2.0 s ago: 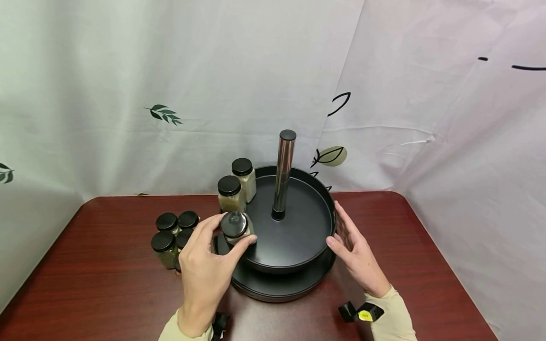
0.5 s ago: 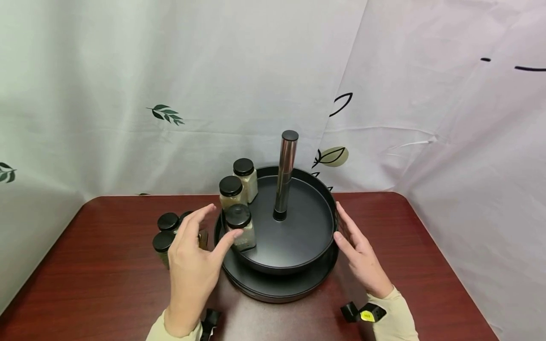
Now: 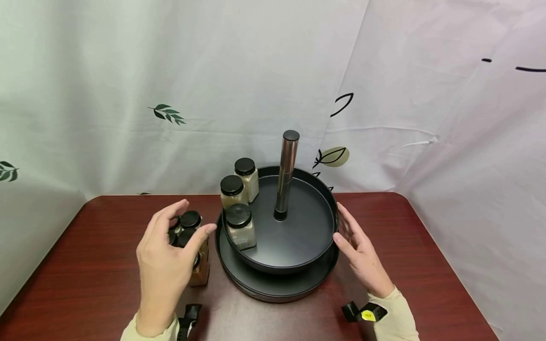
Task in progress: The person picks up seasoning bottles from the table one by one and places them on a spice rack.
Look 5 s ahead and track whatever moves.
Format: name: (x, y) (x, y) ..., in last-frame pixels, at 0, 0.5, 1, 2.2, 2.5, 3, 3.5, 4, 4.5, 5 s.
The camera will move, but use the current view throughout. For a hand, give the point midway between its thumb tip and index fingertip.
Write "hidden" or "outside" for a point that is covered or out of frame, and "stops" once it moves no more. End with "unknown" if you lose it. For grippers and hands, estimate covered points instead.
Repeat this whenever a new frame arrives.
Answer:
black-lidded jar of green herbs: (169, 249) (169, 249) (169, 249) (168, 245) (168, 245) (167, 247) (166, 248) (157, 242) (156, 236) (156, 231)
left hand: (193, 216) (164, 215) (148, 224) (159, 244) (160, 245) (159, 248) (157, 248) (148, 242) (145, 236) (146, 231)
right hand: (335, 220) (335, 221) (334, 222) (331, 225) (330, 227) (328, 228) (327, 229) (332, 224) (331, 224) unknown

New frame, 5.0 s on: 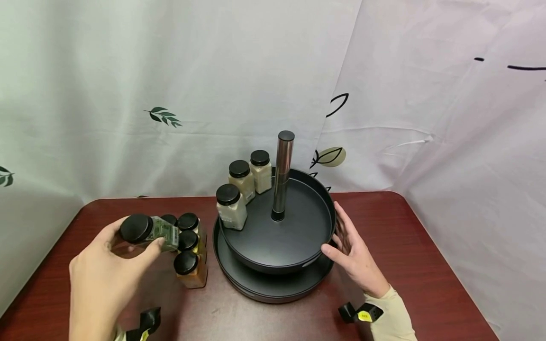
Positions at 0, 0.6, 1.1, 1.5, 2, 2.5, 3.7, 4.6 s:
black-lidded jar of green herbs: (151, 232) (160, 227) (178, 227) (200, 229) (224, 231) (234, 231) (241, 229) (238, 227)
left hand: (143, 233) (151, 228) (168, 227) (192, 228) (217, 231) (228, 231) (237, 229) (217, 226)

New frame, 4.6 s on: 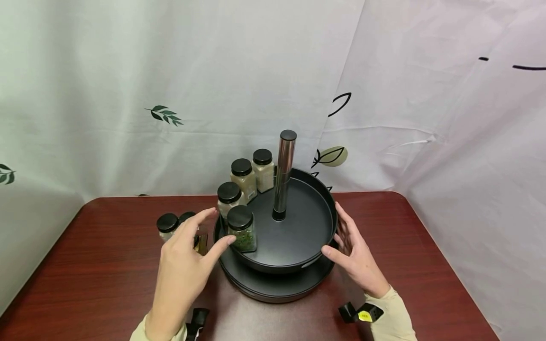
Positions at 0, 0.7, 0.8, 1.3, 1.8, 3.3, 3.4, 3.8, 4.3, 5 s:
black-lidded jar of white powder: (168, 227) (168, 227) (168, 227) (168, 227) (168, 227) (169, 230) (169, 230) (169, 231) (164, 231) (154, 222)
left hand: (218, 225) (164, 217) (163, 217) (157, 220) (150, 223) (162, 230) (162, 230) (161, 231) (155, 228) (143, 217)

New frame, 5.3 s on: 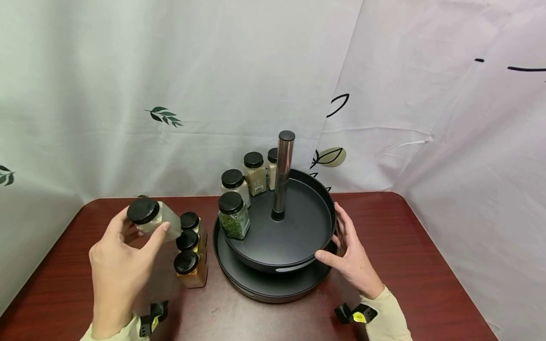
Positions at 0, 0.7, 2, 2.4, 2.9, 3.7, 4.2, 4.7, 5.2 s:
black-lidded jar of white powder: (154, 218) (176, 222) (236, 234) (243, 235) (246, 236) (251, 234) (252, 233) (251, 234) (245, 232)
left hand: (145, 217) (168, 222) (232, 236) (239, 237) (246, 238) (250, 236) (248, 235) (245, 235) (228, 231)

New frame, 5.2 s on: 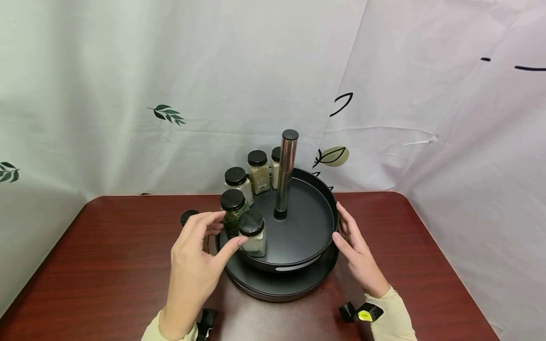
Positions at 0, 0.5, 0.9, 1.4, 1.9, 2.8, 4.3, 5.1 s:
black-lidded jar of orange spice: (183, 263) (183, 263) (183, 263) (183, 263) (183, 263) (194, 265) (197, 268) (194, 264)
left hand: (230, 229) (199, 220) (189, 221) (182, 228) (184, 253) (188, 277) (182, 273) (178, 272)

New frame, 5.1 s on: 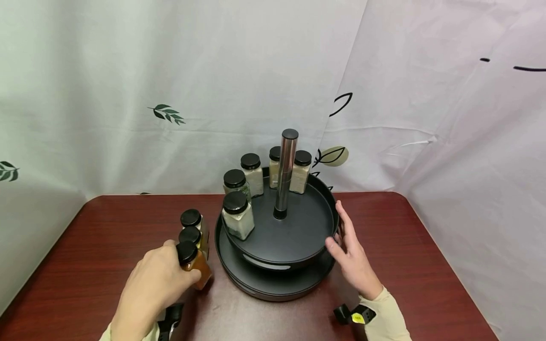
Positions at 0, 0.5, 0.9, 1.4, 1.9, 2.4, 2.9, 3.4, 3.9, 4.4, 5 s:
black-lidded jar of orange spice: (194, 263) (189, 253) (187, 242) (194, 239) (207, 230) (226, 229) (246, 234) (253, 235) stops
left hand: (177, 271) (173, 258) (176, 248) (179, 241) (192, 235) (213, 234) (234, 237) (241, 238) stops

